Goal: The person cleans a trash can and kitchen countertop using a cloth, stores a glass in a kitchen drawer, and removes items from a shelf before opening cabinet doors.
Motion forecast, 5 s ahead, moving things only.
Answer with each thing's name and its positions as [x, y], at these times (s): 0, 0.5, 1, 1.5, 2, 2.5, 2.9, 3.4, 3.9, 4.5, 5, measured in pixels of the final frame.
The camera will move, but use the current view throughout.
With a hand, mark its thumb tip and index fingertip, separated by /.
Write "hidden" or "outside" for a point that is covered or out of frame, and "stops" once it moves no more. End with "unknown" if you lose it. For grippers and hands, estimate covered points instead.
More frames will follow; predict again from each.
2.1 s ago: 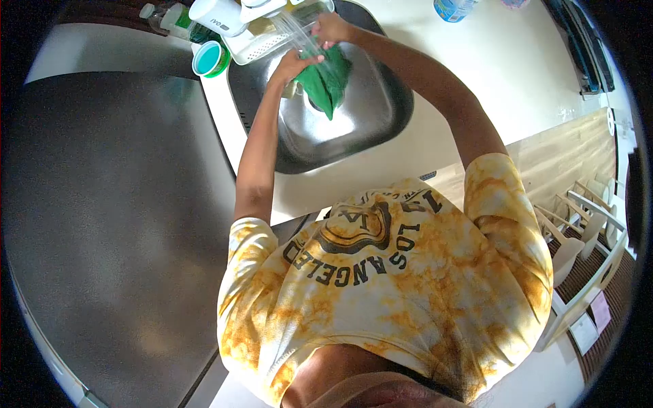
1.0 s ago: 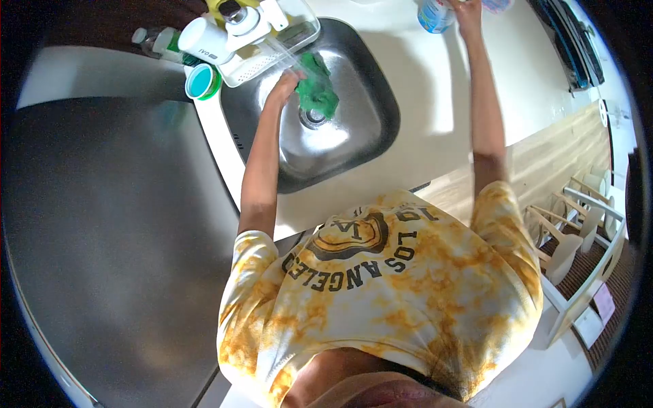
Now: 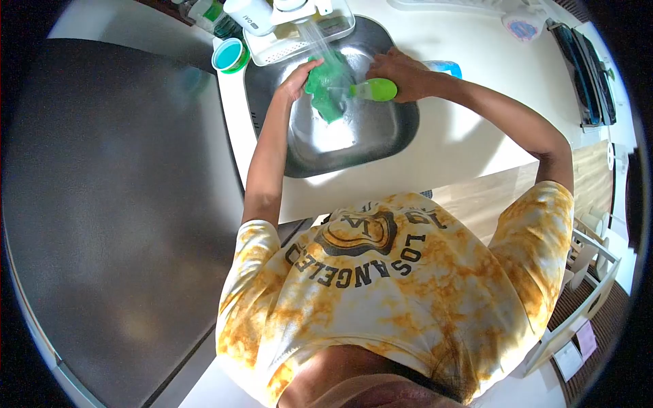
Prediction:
green cloth: [329, 87] [329, 84] [333, 82] [335, 72] [332, 82] [329, 92] [337, 77] [325, 78] [341, 82] [325, 67] [316, 87]
spray bottle with green trigger: [416, 80] [425, 79] [425, 70] [458, 33] stops
left hand: [323, 59]/[328, 65] [322, 60]/[327, 64] [325, 54]/[330, 59] [323, 46]/[328, 50] [338, 61]/[333, 63] [326, 79]/[327, 78] [317, 69]/[318, 62] [316, 61]/[320, 65] [331, 64]/[334, 62] [306, 50]/[331, 53] [324, 70]/[319, 70]
right hand: [391, 95]/[373, 83] [397, 94]/[381, 82] [406, 80]/[389, 56] [387, 66]/[406, 59] [351, 57]/[354, 65] [324, 78]/[323, 67] [319, 57]/[325, 54] [340, 53]/[338, 59] [324, 74]/[334, 49] [332, 66]/[326, 56] [318, 102]/[305, 92]

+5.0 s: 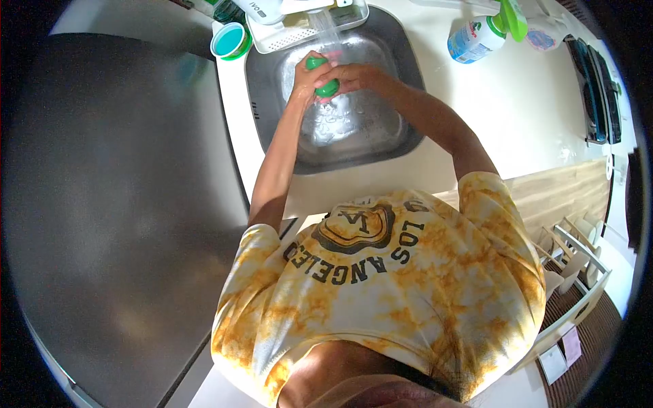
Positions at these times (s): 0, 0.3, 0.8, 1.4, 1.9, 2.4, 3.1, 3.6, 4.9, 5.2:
green cloth: [323, 80] [303, 80] [309, 100] [295, 120] [334, 325] [323, 352] [303, 334] [286, 336] [279, 353] [273, 351]
white and gray trash can lid: hidden hidden hidden [298, 332] [298, 332] [298, 332] [298, 332] [298, 332] [272, 351] [269, 347]
left hand: [334, 62]/[327, 62] [311, 57]/[315, 60] [285, 73]/[291, 86] [293, 115]/[283, 97] [328, 327]/[317, 321] [325, 357]/[317, 358] [321, 336]/[321, 337] [320, 336]/[321, 333] [271, 364]/[271, 364] [269, 362]/[271, 362]
right hand: [325, 95]/[310, 84] [308, 105]/[313, 104] [331, 90]/[320, 84] [344, 10]/[330, 6] [354, 99]/[350, 80] [325, 346]/[322, 344] [310, 337]/[301, 331] [287, 339]/[280, 337] [279, 355]/[276, 350] [273, 358]/[267, 352]

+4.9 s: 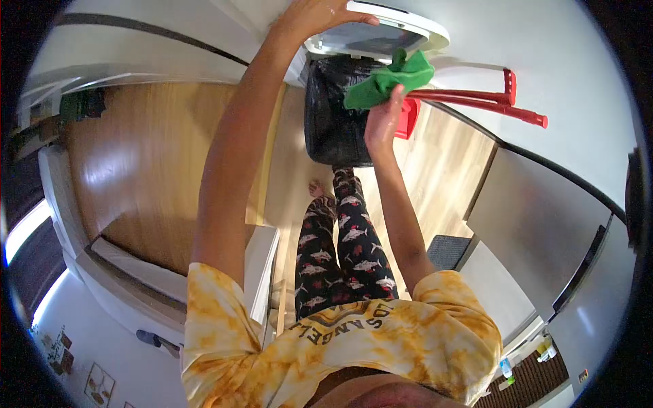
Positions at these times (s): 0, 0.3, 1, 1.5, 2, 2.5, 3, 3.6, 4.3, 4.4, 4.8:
green cloth: [390, 80] [378, 38] [365, 49] [351, 52] [418, 67] [407, 60] [428, 46] [400, 72] [330, 60] [318, 59] [351, 58]
left hand: [375, 19]/[354, 2] [370, 6]/outside [363, 5]/outside [365, 4]/outside [367, 4]/outside [370, 8]/outside stops
right hand: [403, 89]/[399, 71] [338, 11]/[368, 8] [360, 59]/[356, 50] [359, 57]/[362, 50] [394, 70]/[410, 54] [401, 70]/[410, 62] [436, 37]/[461, 41] [395, 66]/[404, 64] unknown

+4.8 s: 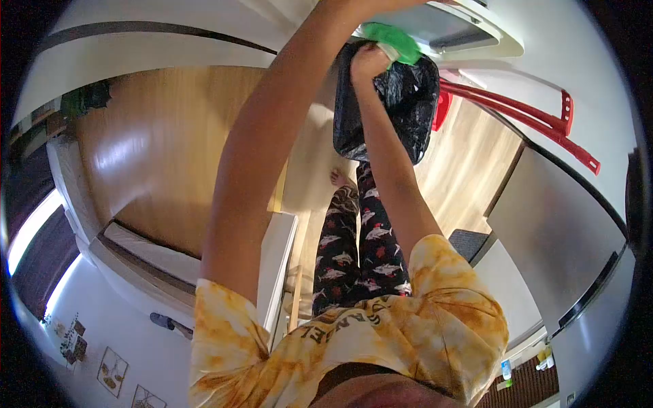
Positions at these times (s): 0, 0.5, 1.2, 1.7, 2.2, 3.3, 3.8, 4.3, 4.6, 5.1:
green cloth: [390, 43] [383, 25] [376, 30] hidden hidden [414, 307] [423, 344] [527, 369] [523, 353] [510, 354]
white and gray trash can lid: [437, 28] [449, 28] [443, 27] hidden hidden [409, 123] [409, 123] hidden hidden hidden
left hand: [448, 4]/outside [444, 5]/outside [431, 0]/outside unknown
right hand: [368, 42]/[371, 44] [415, 20]/[409, 14] [397, 1]/outside unknown

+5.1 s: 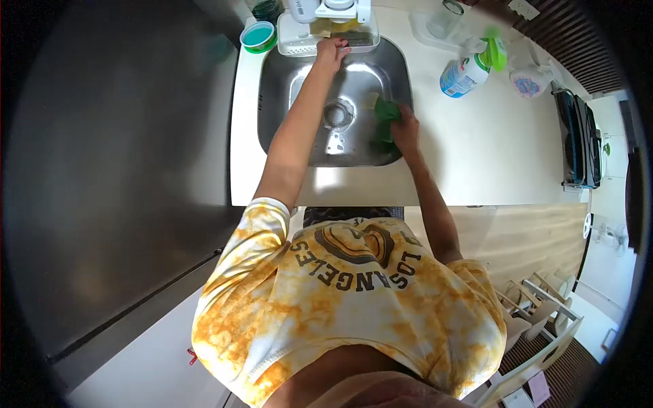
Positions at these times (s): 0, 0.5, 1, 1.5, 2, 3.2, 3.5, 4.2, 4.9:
green cloth: [386, 122] [379, 131] [353, 102] [274, 100] [261, 109] [264, 106] stops
metal sink strainer: [337, 114] [337, 114] [337, 114] [337, 114] [337, 114] [346, 87] [351, 84] [365, 78] [365, 78]
left hand: [331, 38]/[334, 34] [323, 33]/[324, 29] [344, 75]/[351, 81] [264, 97]/[268, 100] [247, 107]/[248, 108] [249, 102]/[250, 100] stops
right hand: [395, 119]/[397, 105] [386, 131]/[386, 118] [353, 87]/[350, 85] [335, 68]/[334, 70] [294, 105]/[291, 91] [348, 78]/[347, 76] [324, 87]/[323, 86] [341, 67]/[335, 67] [342, 60]/[335, 66]

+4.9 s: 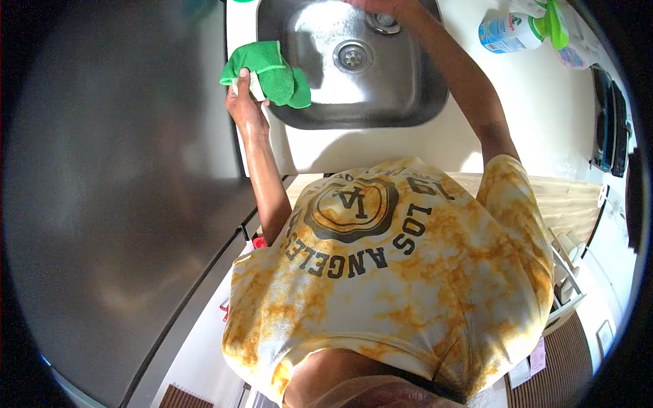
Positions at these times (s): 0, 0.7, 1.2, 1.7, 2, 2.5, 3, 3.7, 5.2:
green cloth: [267, 73] outside [343, 7] [350, 25] [361, 13] [369, 19] [326, 17] [356, 15] [253, 103]
left hand: [245, 70]/[248, 66] outside outside [351, 2]/[349, 3] outside outside [296, 8]/[298, 10] outside [250, 66]/[241, 69]
right hand: [364, 8]/[352, 14] [380, 7]/[377, 2] outside outside outside [386, 19]/[397, 10] [350, 19]/[356, 5] [360, 20]/[349, 7] outside

